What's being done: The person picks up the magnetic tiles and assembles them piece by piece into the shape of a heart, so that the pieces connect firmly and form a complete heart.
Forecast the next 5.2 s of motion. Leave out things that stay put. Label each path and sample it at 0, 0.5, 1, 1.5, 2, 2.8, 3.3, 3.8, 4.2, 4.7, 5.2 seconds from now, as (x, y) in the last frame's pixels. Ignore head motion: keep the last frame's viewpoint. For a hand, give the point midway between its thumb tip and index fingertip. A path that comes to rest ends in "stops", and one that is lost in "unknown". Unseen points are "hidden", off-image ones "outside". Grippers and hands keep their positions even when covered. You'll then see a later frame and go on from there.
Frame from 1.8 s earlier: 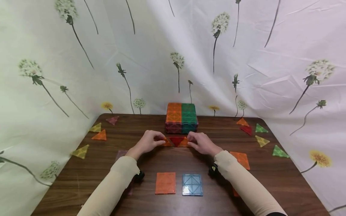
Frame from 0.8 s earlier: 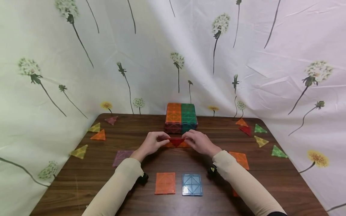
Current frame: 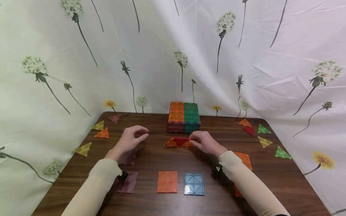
orange and red trapezoid of joined triangle tiles: (180, 142) (196, 124) (212, 112) (215, 114) (211, 121) (208, 120) (209, 120) (210, 121) stops
yellow triangle tile: (84, 150) (85, 148) (87, 146) (87, 147) (108, 144) (161, 142) (172, 142) stops
left hand: (141, 133) (85, 141) (81, 146) (86, 147) (106, 138) (154, 138) (165, 140) stops
right hand: (183, 141) (200, 128) (213, 118) (215, 119) (209, 125) (202, 126) (203, 127) (203, 128) (210, 127) (254, 137) (256, 142)

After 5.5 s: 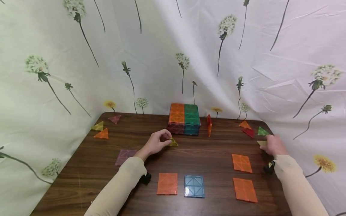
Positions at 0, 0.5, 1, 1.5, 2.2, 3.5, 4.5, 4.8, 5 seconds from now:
yellow triangle tile: (262, 144) (245, 140) (204, 139) (181, 139) stops
green triangle tile: (282, 156) (282, 156) (282, 156) (282, 156) (282, 156) hidden (271, 155) (259, 147) (244, 143)
right hand: (256, 144) (235, 137) (197, 138) (176, 138) (173, 139) (267, 153) (262, 151) (248, 146) (235, 141)

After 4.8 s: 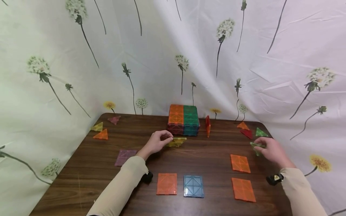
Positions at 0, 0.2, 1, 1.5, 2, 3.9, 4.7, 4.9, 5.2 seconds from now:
yellow triangle tile: (174, 143) (173, 143) (173, 144) (173, 144) (174, 144) (202, 121) (222, 114) (219, 116) (217, 122)
yellow triangle tile: (180, 141) (180, 141) (180, 141) (179, 141) (180, 142) (209, 122) (227, 118) (223, 120) (220, 125)
green triangle tile: (257, 148) (243, 143) (199, 140) (188, 142) (187, 143) (216, 130) (230, 127) (227, 130) (222, 132)
orange triangle tile: (102, 135) (102, 135) (102, 135) (102, 135) (102, 135) hidden (107, 135) (107, 136) (109, 137)
right hand: (246, 146) (234, 141) (197, 139) (185, 141) (182, 142) (214, 131) (226, 128) (223, 130) (218, 132)

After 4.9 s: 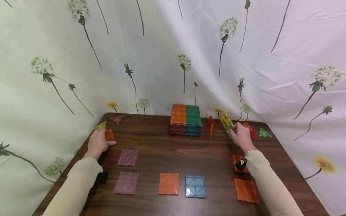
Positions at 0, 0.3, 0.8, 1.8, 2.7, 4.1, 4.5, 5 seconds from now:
orange triangle tile: (110, 136) (112, 137) (138, 131) (174, 143) stops
red triangle tile: (253, 134) (253, 134) (253, 134) hidden (248, 133) (252, 142) (251, 138) (216, 136)
left hand: (105, 137) (105, 137) (129, 131) (165, 140) stops
right hand: (225, 130) (221, 132) (219, 133) (232, 132) (243, 137) (244, 141) (239, 138) (205, 137)

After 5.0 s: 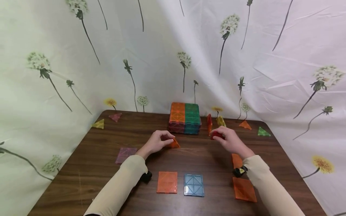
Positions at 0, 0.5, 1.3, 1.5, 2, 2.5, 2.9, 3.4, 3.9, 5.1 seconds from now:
red triangle tile: (216, 135) (190, 137) (178, 141) (179, 142) (182, 143) stops
green triangle tile: (263, 132) (263, 132) (263, 132) (263, 132) (263, 132) (263, 132) (262, 133) (261, 134) (257, 140) (203, 143)
right hand: (205, 136) (179, 138) (173, 141) (173, 141) (182, 134) (231, 124) (248, 130) (253, 135) (252, 139) (200, 141)

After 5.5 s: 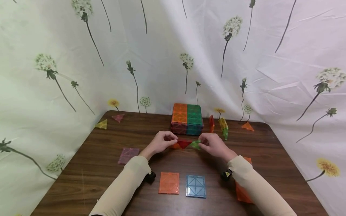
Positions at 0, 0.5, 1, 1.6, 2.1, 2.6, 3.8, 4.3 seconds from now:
orange triangle tile: (176, 146) (177, 146) (177, 146) (177, 146) (176, 146) (183, 134) (236, 114) (230, 123)
red triangle tile: (184, 144) (184, 144) (184, 144) (184, 144) (183, 144) (193, 135) (243, 118) (235, 125)
green triangle tile: (195, 145) (194, 146) (192, 146) (191, 147) (190, 147) (199, 142) (244, 128) (237, 135)
left hand: (170, 140) (170, 140) (171, 140) (170, 140) (169, 139) (150, 132) (101, 131) (100, 132)
right hand: (192, 144) (189, 144) (189, 145) (183, 143) (185, 144) (196, 139) (241, 125) (233, 130)

